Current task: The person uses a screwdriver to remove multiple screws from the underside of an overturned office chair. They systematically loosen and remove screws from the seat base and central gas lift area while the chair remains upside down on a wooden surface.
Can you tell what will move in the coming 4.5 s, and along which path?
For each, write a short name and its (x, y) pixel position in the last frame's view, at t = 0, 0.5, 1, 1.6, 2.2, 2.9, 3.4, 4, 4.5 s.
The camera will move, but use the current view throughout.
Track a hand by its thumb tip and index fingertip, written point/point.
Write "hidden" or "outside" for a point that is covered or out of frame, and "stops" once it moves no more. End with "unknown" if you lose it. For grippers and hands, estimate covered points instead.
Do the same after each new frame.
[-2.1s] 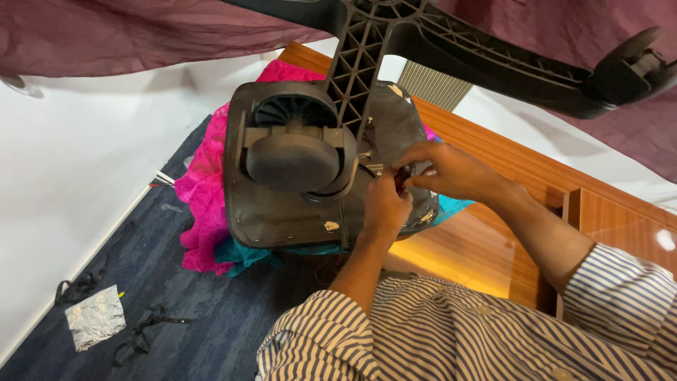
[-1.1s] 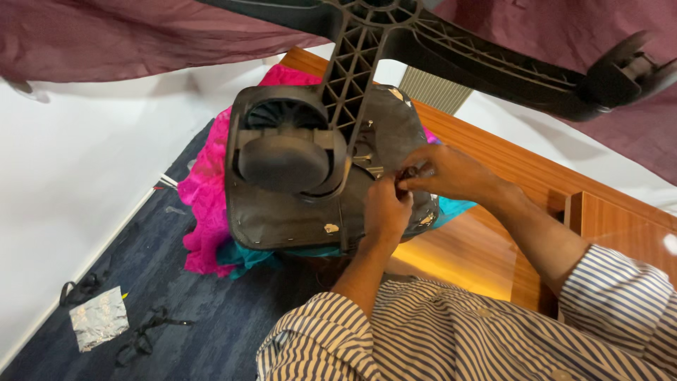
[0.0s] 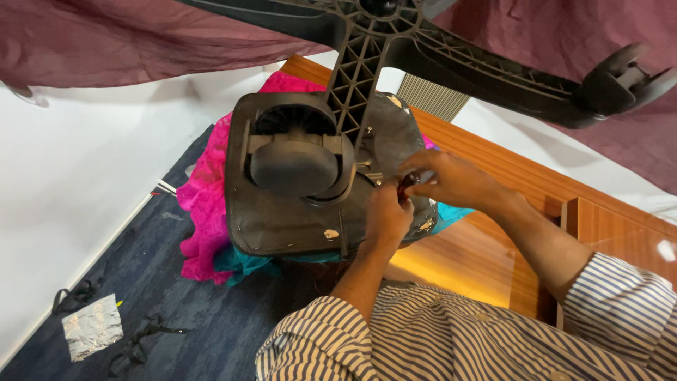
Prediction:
screwdriver with dark red handle: (406, 186) (405, 189) (404, 188) (401, 193) (396, 189) (392, 197) (398, 201) stops
left hand: (410, 195)/(408, 182) (413, 195)/(407, 184) (411, 197)/(405, 188) (409, 200)/(400, 189) (406, 203)/(398, 182) (404, 207)/(398, 189) (408, 210)/(407, 196) (376, 229)/(375, 221) (394, 217)/(388, 211)
right hand: (407, 190)/(397, 171) (410, 191)/(407, 177) (411, 191)/(415, 177) (400, 184)/(419, 188) (402, 201)/(387, 182) (403, 199)/(399, 192) (392, 194)/(408, 208) (401, 204)/(421, 206) (393, 221)/(389, 212)

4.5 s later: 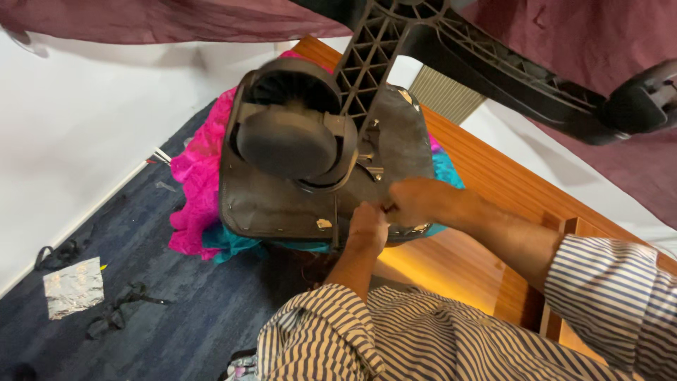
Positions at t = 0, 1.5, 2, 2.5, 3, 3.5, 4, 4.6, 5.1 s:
screwdriver with dark red handle: (390, 207) (400, 196) (402, 194) (397, 196) (403, 198) (396, 201) (405, 196) (404, 200) (409, 198)
left hand: (388, 219)/(383, 213) (413, 209)/(403, 193) (411, 214)/(399, 196) (413, 215)/(400, 203) (409, 210)/(402, 189) (409, 215)/(394, 197) (411, 208)/(405, 189) (414, 215)/(397, 200) (416, 211)/(408, 190)
right hand: (385, 222)/(383, 212) (400, 198)/(395, 186) (401, 208)/(396, 195) (395, 205)/(394, 190) (408, 208)/(395, 190) (399, 202)/(403, 192) (410, 201)/(407, 192) (406, 201)/(412, 193) (418, 205)/(399, 188)

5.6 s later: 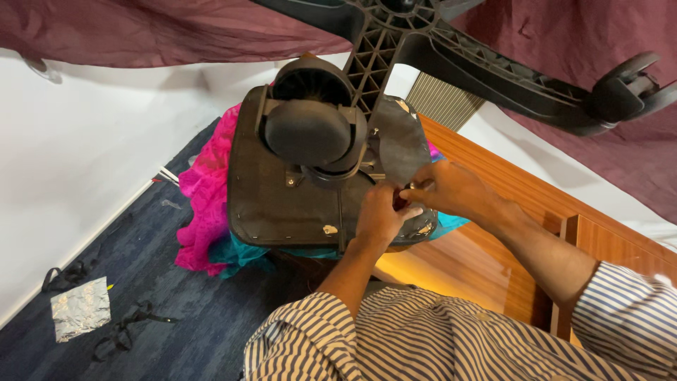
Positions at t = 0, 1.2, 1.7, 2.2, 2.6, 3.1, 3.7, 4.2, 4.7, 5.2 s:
left hand: (417, 211)/(401, 197) (419, 209)/(409, 194) (418, 206)/(411, 194) (422, 207)/(411, 188) (422, 208)/(408, 193) (415, 202)/(403, 193) (411, 200)/(407, 193) (417, 202)/(407, 193) (413, 198)/(406, 182) (408, 204)/(406, 188)
right hand: (411, 197)/(419, 187) (413, 197)/(405, 186) (412, 192)/(404, 175) (417, 188)/(418, 183) (418, 198)/(409, 189) (407, 181)/(414, 186) (403, 194)/(394, 182) (411, 188)/(418, 182) (408, 192)/(405, 169) (410, 194)/(397, 178)

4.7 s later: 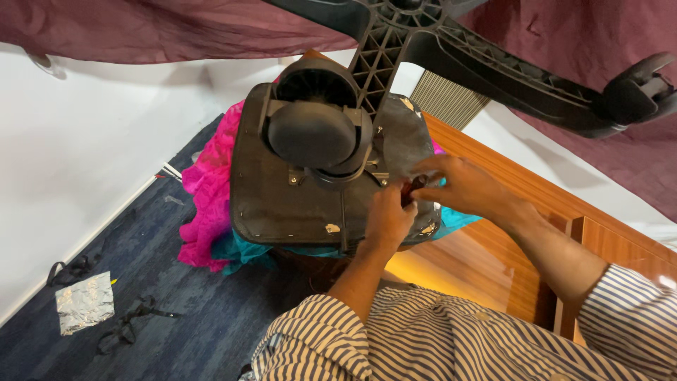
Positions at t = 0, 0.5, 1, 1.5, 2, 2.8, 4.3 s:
right hand: (412, 194)/(409, 170) (413, 196)/(401, 179) (410, 194)/(429, 194) (414, 197)/(412, 182) (411, 199)/(403, 186) (428, 194)/(406, 185) (413, 196)/(402, 185)

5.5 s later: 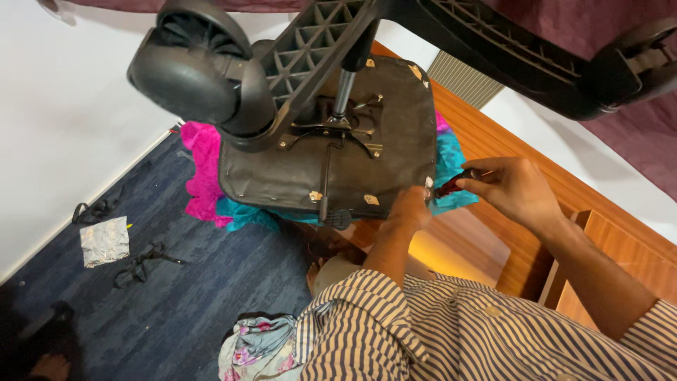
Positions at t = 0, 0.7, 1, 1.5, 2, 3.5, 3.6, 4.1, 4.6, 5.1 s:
left hand: (423, 206)/(426, 191) (427, 210)/(432, 190) (427, 212)/(432, 192) (427, 197)/(436, 171) (460, 198)/(443, 180) (456, 197)/(456, 188) (453, 199)/(452, 187) (461, 194)/(461, 183) (453, 202)/(449, 187) (441, 206)/(424, 206)
right hand: (463, 185)/(467, 167) (463, 189)/(466, 168) (461, 187)/(462, 167) (462, 194)/(445, 180) (462, 180)/(464, 171) (459, 180)/(462, 162) (464, 194)/(448, 177) (460, 188)/(455, 178) (468, 187)/(460, 176) (458, 187)/(453, 174)

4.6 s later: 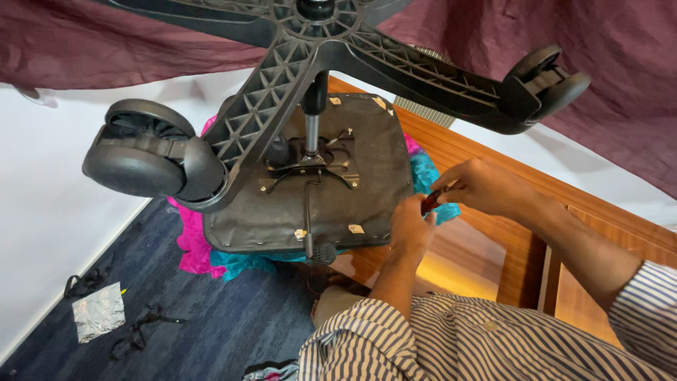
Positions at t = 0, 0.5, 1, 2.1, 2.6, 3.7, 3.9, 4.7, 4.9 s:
screwdriver with dark red handle: (432, 201) (429, 202) (430, 211) (417, 213) stops
left hand: (434, 212)/(427, 198) (425, 216)/(410, 217) (424, 223)/(411, 226) (411, 224)/(408, 224) (415, 225)/(410, 226) (417, 225)/(410, 229) (411, 229)/(411, 230) stops
right hand: (439, 199)/(431, 189) (431, 200)/(426, 187) (432, 199)/(431, 215) (430, 221)/(409, 206) (416, 214)/(427, 213) (417, 201)/(443, 216) (421, 208)/(427, 199) (416, 201)/(430, 220) (416, 200)/(432, 219)

